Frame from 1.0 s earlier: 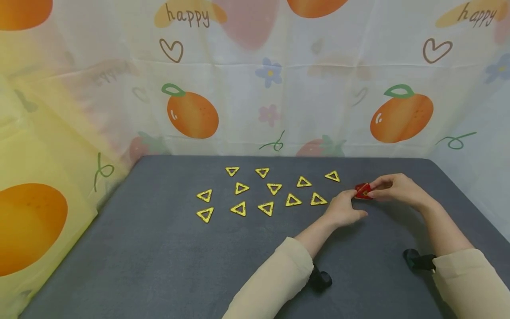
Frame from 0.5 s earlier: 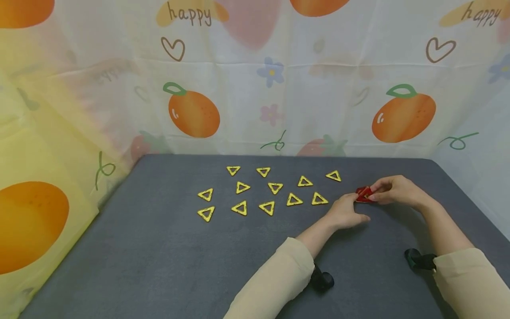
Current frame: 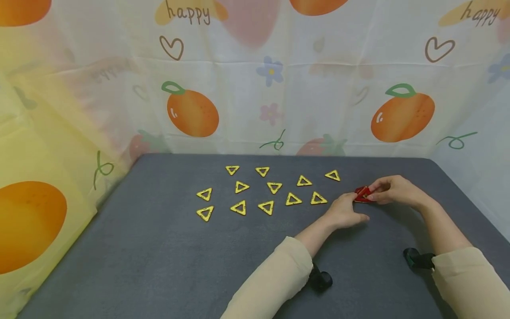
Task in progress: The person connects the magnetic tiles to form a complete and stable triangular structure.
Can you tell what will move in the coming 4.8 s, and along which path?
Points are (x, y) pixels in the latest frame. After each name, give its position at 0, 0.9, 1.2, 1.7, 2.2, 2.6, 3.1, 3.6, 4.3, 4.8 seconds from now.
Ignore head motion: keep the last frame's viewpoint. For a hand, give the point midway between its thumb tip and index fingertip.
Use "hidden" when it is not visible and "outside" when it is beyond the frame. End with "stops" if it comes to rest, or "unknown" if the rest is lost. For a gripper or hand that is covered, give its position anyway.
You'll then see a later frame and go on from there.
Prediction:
yellow and red triangle tile: (333, 176) (333, 176) (333, 176) (333, 176) (333, 176) (332, 175) (332, 176) (331, 176) (330, 176) (313, 170)
left hand: (357, 205) (333, 167) (311, 164) (248, 166) (204, 193) (202, 208) stops
right hand: (361, 195) (351, 166) (337, 160) (327, 163) (323, 168) (325, 171) (327, 172) (325, 175) (326, 172) (308, 166)

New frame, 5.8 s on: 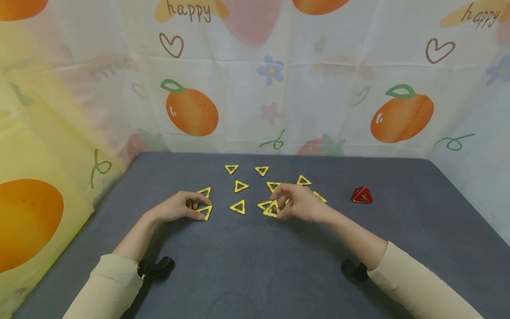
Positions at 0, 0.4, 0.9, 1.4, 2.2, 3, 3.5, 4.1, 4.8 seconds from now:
yellow and red triangle tile: (272, 210) (268, 229) (268, 236) (269, 239) stops
yellow and red triangle tile: (205, 212) (205, 212) (205, 212) (205, 212) (205, 212) (204, 212) (202, 211) (223, 206) (253, 221)
left hand: (204, 210) (204, 210) (204, 210) (204, 210) (204, 210) (204, 211) (200, 210) (220, 207) (251, 223)
right hand: (270, 208) (265, 227) (264, 234) (265, 237) stops

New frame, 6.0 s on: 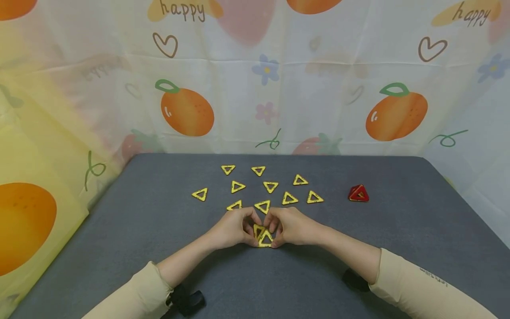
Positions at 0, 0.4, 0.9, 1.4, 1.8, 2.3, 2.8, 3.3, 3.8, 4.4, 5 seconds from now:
yellow and red triangle tile: (314, 198) (314, 198) (314, 198) (314, 198) (314, 198) (314, 198) (314, 197) (314, 197) (315, 197) (305, 198) (286, 211)
right hand: (264, 236) (264, 235) (265, 235) (284, 200) (300, 186) (306, 193) (305, 194) (307, 196) (308, 197) (299, 198) (281, 213)

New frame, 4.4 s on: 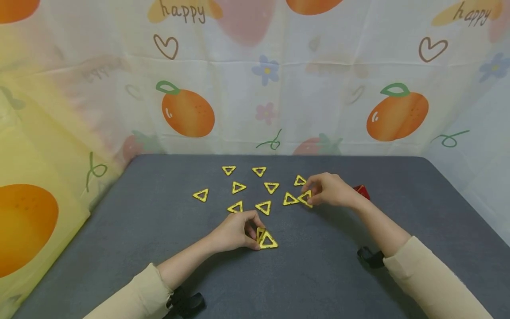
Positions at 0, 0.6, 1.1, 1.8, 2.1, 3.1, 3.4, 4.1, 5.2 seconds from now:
yellow and red triangle tile: (306, 198) (287, 212) (278, 225) (275, 230) (272, 232) (271, 235) stops
right hand: (300, 198) (282, 213) (272, 227) (269, 232) (267, 234) (265, 236) (264, 236) (264, 237) (282, 186)

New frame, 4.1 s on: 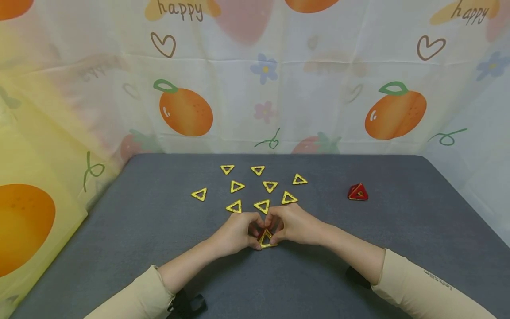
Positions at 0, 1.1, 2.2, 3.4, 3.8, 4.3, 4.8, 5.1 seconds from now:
right hand: (262, 236) (281, 185) (281, 194) (285, 194) (285, 191) (283, 194) (281, 200) (279, 202)

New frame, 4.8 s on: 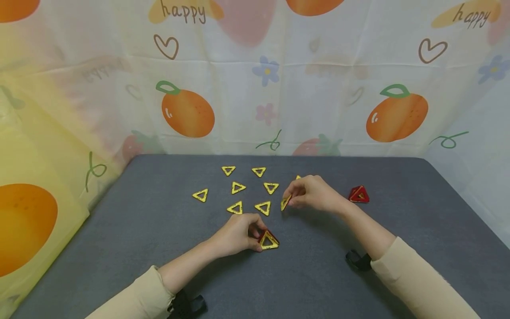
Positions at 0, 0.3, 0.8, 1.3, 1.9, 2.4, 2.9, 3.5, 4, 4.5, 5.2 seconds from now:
yellow and red triangle tile: (263, 238) (263, 238) (263, 238) (261, 238) (262, 239) (262, 238) (263, 238) (263, 239) (263, 238) (263, 238) (270, 230)
yellow and red triangle tile: (285, 202) (282, 205) (274, 222) (270, 237) (268, 240) (268, 239) (267, 240) (267, 240) (267, 240) (267, 240) (274, 231)
left hand: (259, 241) (260, 241) (259, 240) (259, 241) (259, 240) (259, 239) (259, 241) (259, 241) (258, 241) (259, 241) (266, 233)
right hand: (282, 201) (280, 204) (273, 218) (267, 234) (265, 234) (265, 235) (267, 242) (268, 242) (268, 242) (268, 242) (275, 233)

